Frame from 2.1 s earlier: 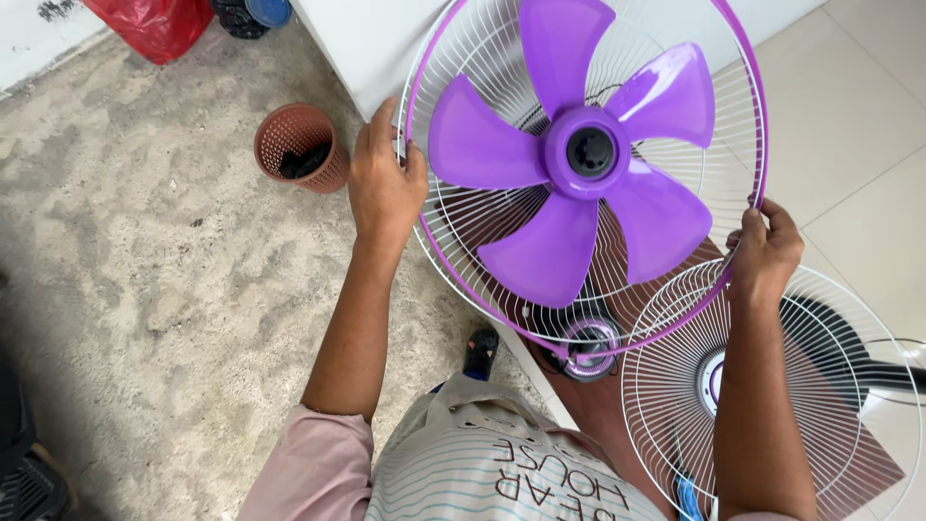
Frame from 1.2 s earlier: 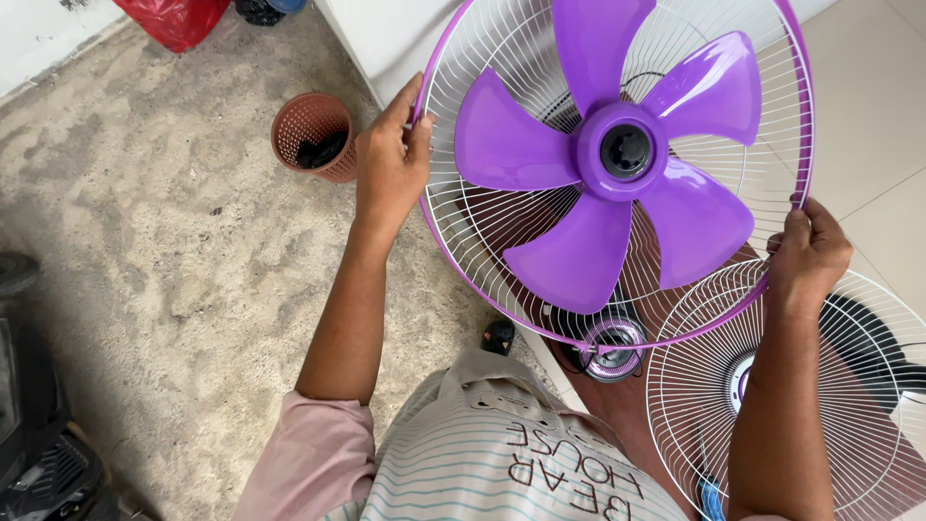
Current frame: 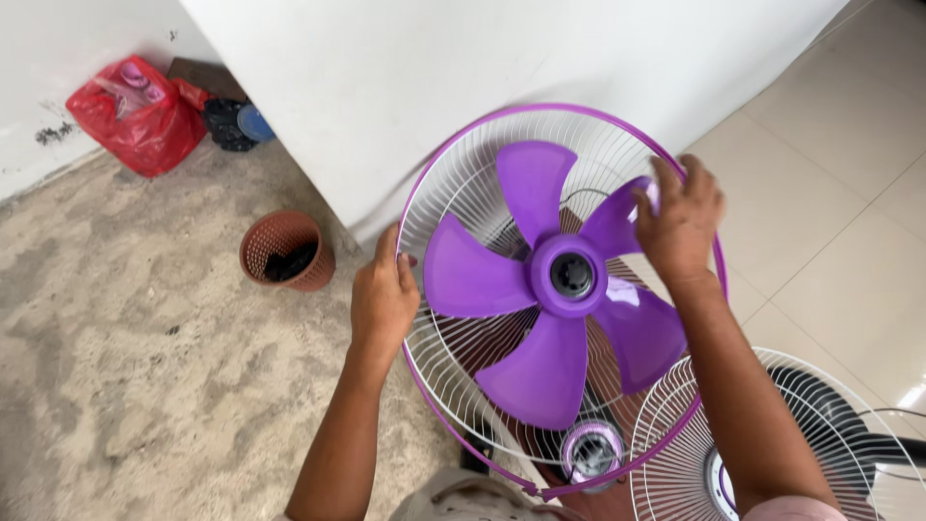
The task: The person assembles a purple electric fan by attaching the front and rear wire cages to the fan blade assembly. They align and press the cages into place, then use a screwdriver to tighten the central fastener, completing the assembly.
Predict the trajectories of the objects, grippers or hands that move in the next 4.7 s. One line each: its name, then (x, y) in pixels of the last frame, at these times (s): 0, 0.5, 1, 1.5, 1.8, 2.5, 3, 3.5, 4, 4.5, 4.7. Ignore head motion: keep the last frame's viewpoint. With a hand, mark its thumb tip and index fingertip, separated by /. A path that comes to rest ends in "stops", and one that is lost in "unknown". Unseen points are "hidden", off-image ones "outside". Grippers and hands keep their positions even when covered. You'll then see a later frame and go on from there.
right hand: (638, 192)/(658, 159) (536, 120)/(533, 103) (528, 110)/(533, 112) (534, 112)/(534, 110) (541, 116)/(537, 116) (611, 124)/(609, 129) (634, 136)/(630, 134) (690, 170)/(680, 178) (698, 183)/(690, 181) (701, 187)/(693, 187) (701, 189)/(691, 190)

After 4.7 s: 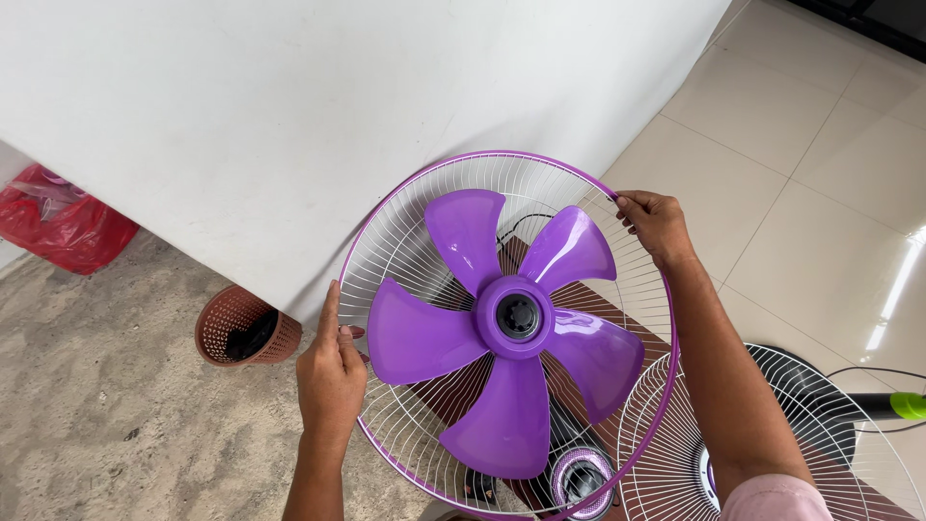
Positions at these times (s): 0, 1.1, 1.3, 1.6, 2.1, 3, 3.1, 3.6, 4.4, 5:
purple fan with purple-rimmed rear wire cage: (517, 316) (512, 311) (510, 310) (508, 303) (508, 301) (513, 303) (513, 301) (516, 286) (528, 295) (525, 292)
left hand: (345, 333)/(328, 284) (341, 325)/(329, 278) (340, 327)/(327, 279) (333, 320)/(322, 271) (334, 316)/(322, 268) (329, 315)/(320, 267) (330, 313)/(318, 266) (350, 327)/(308, 287) (362, 343)/(330, 298) (381, 418)/(353, 373)
right hand: (620, 200)/(612, 200) (659, 257)/(649, 256) (661, 262)/(651, 259) (669, 303)/(658, 293) (673, 326)/(670, 314) (665, 385)/(655, 367) (660, 396)/(652, 379) (668, 382)/(661, 374) (683, 364)/(672, 374) (678, 360)/(672, 369)

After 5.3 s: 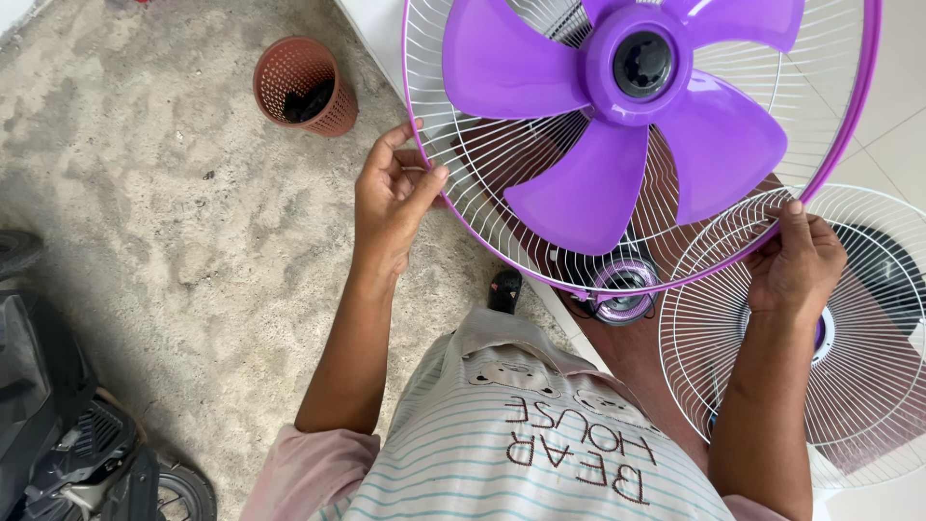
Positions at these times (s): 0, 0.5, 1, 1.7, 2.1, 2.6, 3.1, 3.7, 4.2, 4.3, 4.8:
purple fan with purple-rimmed rear wire cage: (641, 65) (628, 66) (620, 69) (637, 85) (632, 91) (625, 104) (626, 112) (630, 116) (633, 119) stops
left hand: (443, 168)/(421, 124) (431, 113)/(390, 62) (409, 114)/(386, 61) (418, 2)/outside (422, 16)/outside (424, 32)/outside (429, 36)/outside (431, 47)/outside (442, 41)/outside (444, 42)/outside (442, 50)/(432, 5)
right hand: (795, 202)/(780, 213) (787, 205)/(775, 218) (783, 215)/(774, 222) (813, 216)/(790, 228) (843, 164)/(798, 190) (864, 29)/(844, 49) outside/(823, 34) outside outside outside (822, 11)/outside

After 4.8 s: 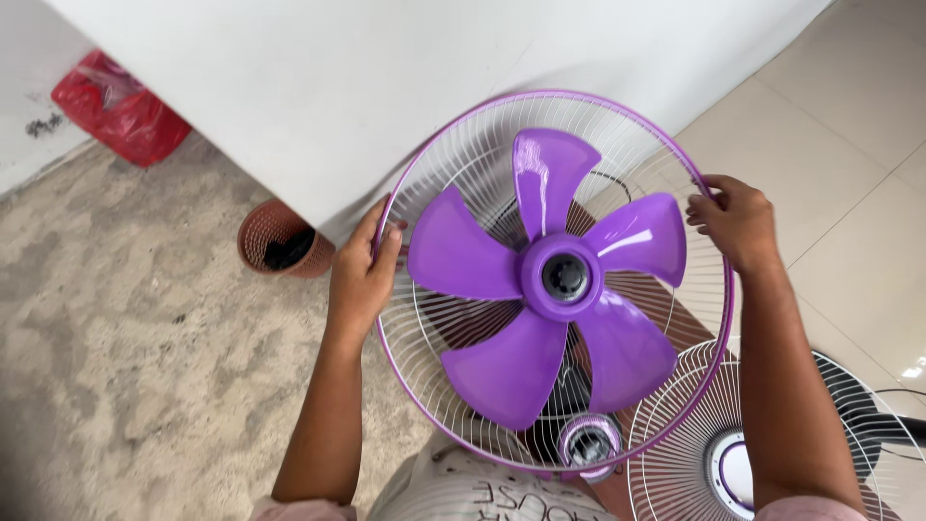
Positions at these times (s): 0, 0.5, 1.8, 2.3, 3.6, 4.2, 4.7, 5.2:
purple fan with purple-rimmed rear wire cage: (564, 278) (556, 263) (549, 262) (546, 250) (527, 232) stops
white front wire cage with purple Yasaka badge: (750, 469) (750, 469) (750, 469) (750, 469) (715, 417) (729, 394) (840, 292) (804, 300)
left hand: (396, 232)/(389, 197) (369, 234)/(362, 185) (399, 269)/(388, 229) (414, 291)/(415, 252) (577, 398)/(594, 357) (550, 372)/(556, 338) (548, 363)/(556, 336) (631, 404)/(644, 365)
right hand: (695, 197)/(698, 183) (720, 298)/(732, 267) (564, 451)/(578, 426) (571, 434)/(580, 422) (641, 490)/(639, 472) (670, 485)/(673, 479) outside outside/(922, 517)

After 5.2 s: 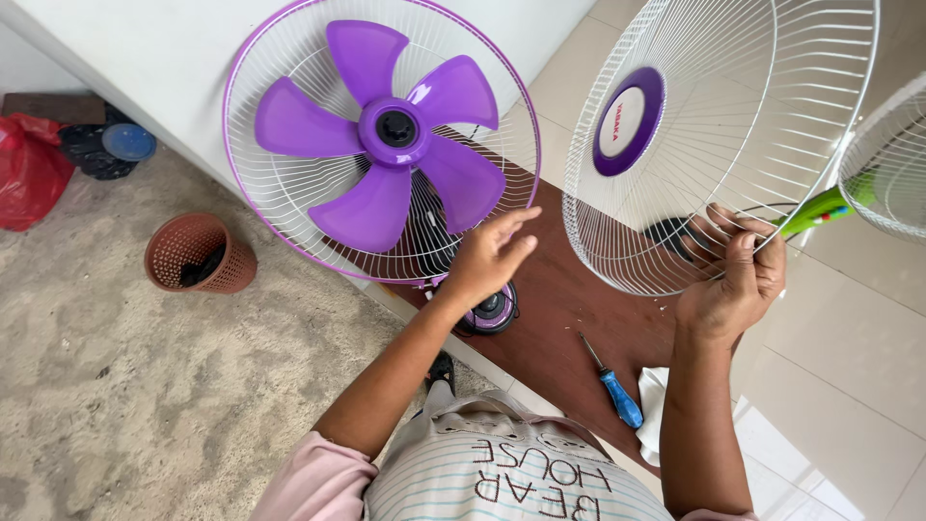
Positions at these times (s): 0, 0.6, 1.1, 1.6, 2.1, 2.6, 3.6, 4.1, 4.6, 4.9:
white front wire cage with purple Yasaka badge: (644, 127) (719, 193) (710, 236) (708, 163) (664, 176) (644, 156) (684, 232) (680, 223) (674, 249) (670, 237)
left hand: (534, 239)/(537, 208) (545, 225)/(536, 215) (517, 139)/(522, 154) (465, 161)/(474, 177) (437, 185)/(450, 199) (428, 182)/(443, 197) (498, 221)/(510, 232) (497, 218)/(508, 229) (503, 225)/(514, 236) (501, 216)/(513, 227)
right hand: (748, 230)/(743, 224) (865, 386)/(856, 388) (783, 356)/(781, 336) (671, 273)/(690, 265) (587, 272)/(586, 269) (582, 310)/(589, 309) (590, 205)/(596, 208) (627, 227)/(628, 214) (648, 172)/(648, 177) (656, 175)/(665, 188)

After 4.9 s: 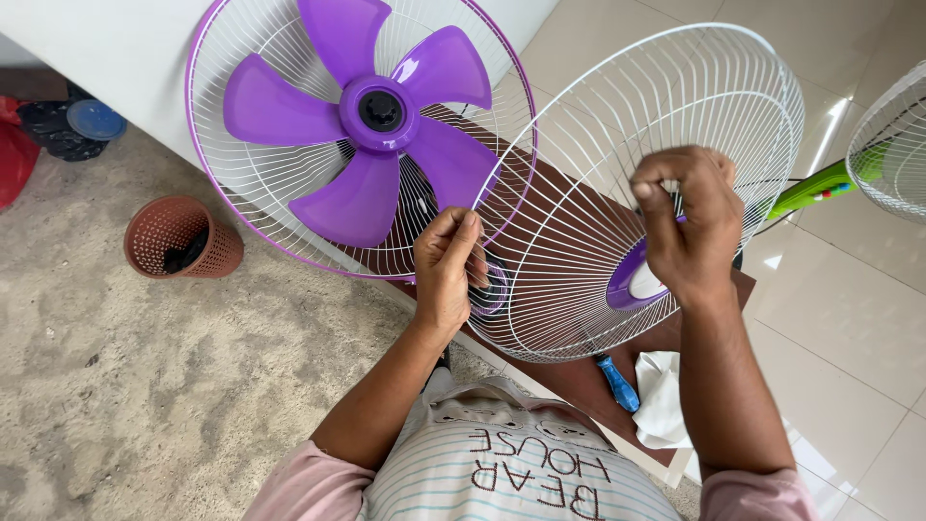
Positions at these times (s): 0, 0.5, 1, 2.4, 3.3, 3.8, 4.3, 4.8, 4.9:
white front wire cage with purple Yasaka badge: (648, 243) (654, 215) (688, 193) (671, 142) (609, 64) (628, 76) (611, 59) (578, 78) (567, 79)
left hand: (471, 220)/(483, 231) (470, 208)/(486, 216) (472, 203)/(490, 213) (435, 173)/(452, 183) (349, 146)/(369, 160) (363, 150)/(381, 163) (342, 140)/(364, 156) (338, 156)/(357, 171) (331, 157)/(350, 172)
right hand: (633, 174)/(643, 188) (573, 251)/(589, 229) (525, 254)/(545, 245) (636, 280)/(628, 287) (631, 275)/(658, 255) (549, 270)/(561, 277) (580, 286)/(593, 290) (594, 267)/(597, 276) (650, 262)/(647, 273)

